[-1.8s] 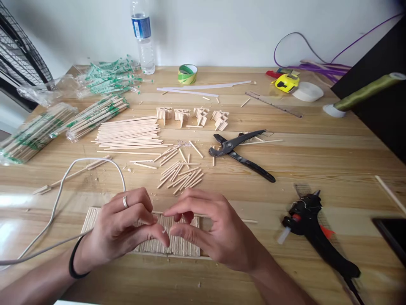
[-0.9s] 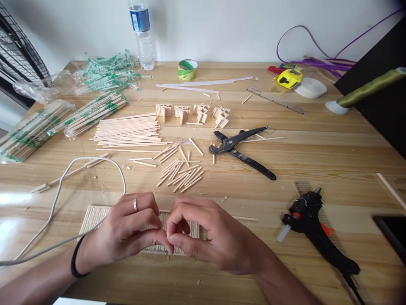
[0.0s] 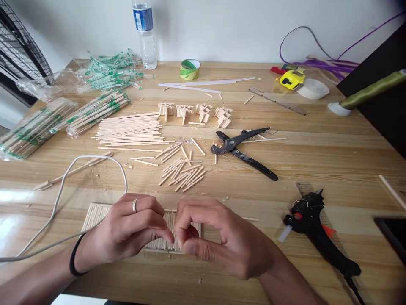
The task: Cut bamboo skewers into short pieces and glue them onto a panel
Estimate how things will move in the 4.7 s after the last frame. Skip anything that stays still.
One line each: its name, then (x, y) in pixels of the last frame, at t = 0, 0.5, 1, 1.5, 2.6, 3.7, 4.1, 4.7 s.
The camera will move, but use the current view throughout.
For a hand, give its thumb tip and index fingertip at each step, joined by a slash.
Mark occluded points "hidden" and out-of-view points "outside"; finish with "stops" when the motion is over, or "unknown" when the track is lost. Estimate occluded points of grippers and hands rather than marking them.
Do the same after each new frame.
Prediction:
left hand: (170, 233)/(169, 237) (174, 237)/(168, 235) (173, 234)/(170, 237) (172, 231)/(171, 235) (172, 235)/(170, 237) (173, 233)/(172, 235) (172, 234)/(170, 234) (168, 221)/(174, 224)
right hand: (177, 247)/(183, 253) (171, 240)/(171, 241) (176, 240)/(178, 245) (175, 236)/(177, 239) (181, 242)/(180, 245) (181, 239)/(179, 243) (180, 237)/(181, 240) (181, 199)/(182, 206)

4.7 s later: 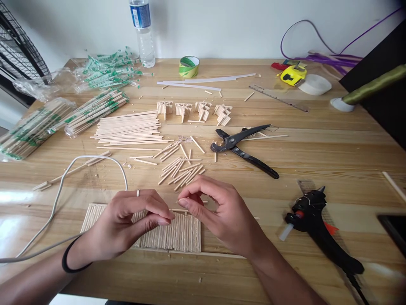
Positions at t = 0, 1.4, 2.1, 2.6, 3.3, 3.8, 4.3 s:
left hand: (167, 221)/(172, 224) (169, 218)/(173, 229) (170, 223)/(170, 236) (171, 220)/(173, 234) (166, 208)/(163, 220) (163, 206)/(158, 210) (162, 207)/(155, 211)
right hand: (180, 199)/(181, 205) (168, 224)/(173, 219) (167, 232)/(174, 227) (167, 228)/(176, 226) (183, 194)/(186, 202) (189, 186)/(190, 192) (181, 196)/(179, 202)

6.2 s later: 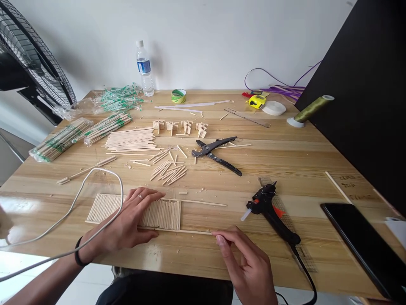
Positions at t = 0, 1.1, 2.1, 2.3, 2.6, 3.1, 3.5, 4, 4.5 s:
left hand: (152, 226)/(164, 197) (150, 226)/(154, 192) (131, 223)/(139, 199) (131, 222)/(140, 200) (132, 222)/(140, 200) (155, 229)/(161, 197) (157, 221)/(166, 201) (159, 219)/(166, 200) (161, 217)/(165, 199)
right hand: (219, 237)/(212, 240) (217, 238)/(211, 239) (202, 229)/(199, 236) (201, 229)/(199, 235) (194, 228)/(195, 209) (184, 230)/(186, 192) (187, 228)/(186, 191) (187, 224)/(186, 191) (187, 207)/(187, 195)

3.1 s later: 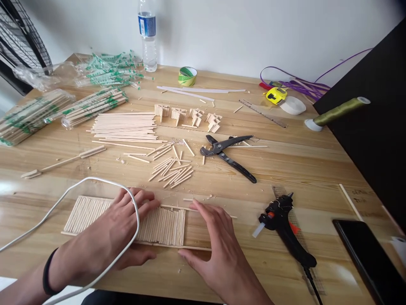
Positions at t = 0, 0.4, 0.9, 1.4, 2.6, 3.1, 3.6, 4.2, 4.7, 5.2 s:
left hand: (150, 241)/(161, 205) (154, 233)/(166, 209) (157, 230)/(167, 208) (160, 230)/(165, 206) (158, 212)/(164, 213) (159, 212)/(165, 211) (160, 214)/(166, 209) (159, 214)/(166, 209) (157, 215)/(165, 214) (158, 216)/(163, 215)
right hand: (185, 242)/(192, 201) (189, 240)/(192, 199) (189, 236)/(192, 199) (192, 219)/(192, 203) (191, 211)/(186, 212) (191, 212)/(185, 211) stops

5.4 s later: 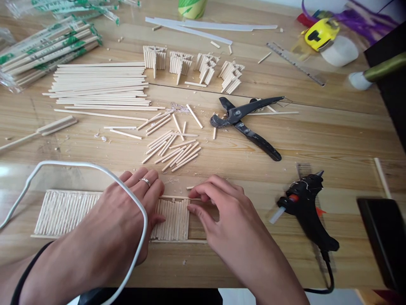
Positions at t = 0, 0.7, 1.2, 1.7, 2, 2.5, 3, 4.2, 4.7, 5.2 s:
bamboo stick panel with two long rails: (128, 217) (128, 217) (128, 217) (128, 217) (128, 217) (128, 217) (119, 246) (106, 156) (103, 165) (95, 197)
left hand: (156, 208)/(161, 207) (156, 206)/(162, 204) (157, 210)/(162, 214) (157, 216)/(159, 224) (155, 222)/(158, 223) (145, 248)/(169, 220) (134, 252)/(164, 231) (141, 168)/(116, 125) (138, 180)/(117, 136) (142, 213)/(120, 138)
right hand: (195, 201)/(189, 203) (193, 203)/(190, 204) (193, 207)/(189, 211) (192, 214)/(190, 221) (191, 217)/(190, 221) (186, 256)/(185, 216) (191, 250)/(180, 224) (265, 158)/(267, 148) (177, 180)/(168, 174) (187, 200)/(175, 143)

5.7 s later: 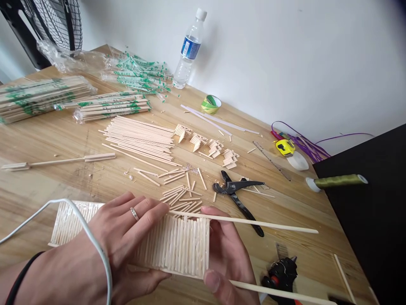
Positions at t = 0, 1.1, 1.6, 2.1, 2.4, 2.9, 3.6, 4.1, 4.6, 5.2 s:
left hand: (163, 263)/(175, 198) (166, 256)/(166, 211) (166, 254)/(166, 210) (161, 253)/(168, 211) (160, 252)/(167, 210) (160, 252)/(166, 211) (153, 265)/(171, 224) (156, 259)/(170, 221) (151, 252)/(168, 215) (155, 260)/(171, 222)
right hand: (214, 277)/(203, 209) (200, 244)/(199, 214) (199, 244)/(198, 212) (199, 243)/(198, 209) (199, 246)/(199, 208) (197, 252)/(199, 208) (262, 245)/(232, 205) (238, 214)/(223, 228) (216, 242)/(210, 252) (206, 229)/(200, 220)

